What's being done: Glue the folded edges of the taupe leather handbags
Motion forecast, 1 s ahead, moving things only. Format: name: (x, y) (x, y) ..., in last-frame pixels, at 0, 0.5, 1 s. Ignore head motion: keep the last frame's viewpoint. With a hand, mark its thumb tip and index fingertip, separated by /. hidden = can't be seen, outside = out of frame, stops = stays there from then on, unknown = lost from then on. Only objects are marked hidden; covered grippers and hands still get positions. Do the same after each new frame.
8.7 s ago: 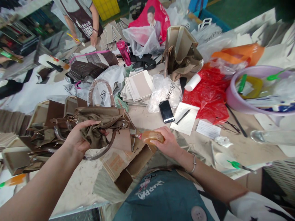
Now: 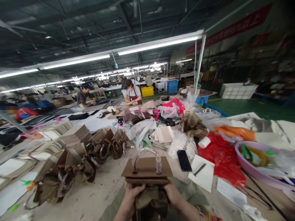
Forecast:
taupe leather handbag: (147, 179) (148, 180) (153, 181)
right hand: (158, 181)/(153, 182) (160, 197)/(157, 180) (163, 182)/(162, 177)

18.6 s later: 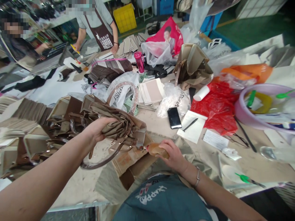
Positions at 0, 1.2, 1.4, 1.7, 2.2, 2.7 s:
taupe leather handbag: (118, 126) (118, 123) (118, 123) (119, 120) (120, 121) (120, 122)
amber glue squeeze bottle: (157, 150) (159, 142) (160, 144) (161, 138) (161, 137) (165, 139)
right hand: (158, 155)/(159, 148) (162, 148)/(161, 142) (162, 150)/(162, 144) (165, 145)/(164, 139) (165, 143)/(166, 137) (168, 142)/(170, 136)

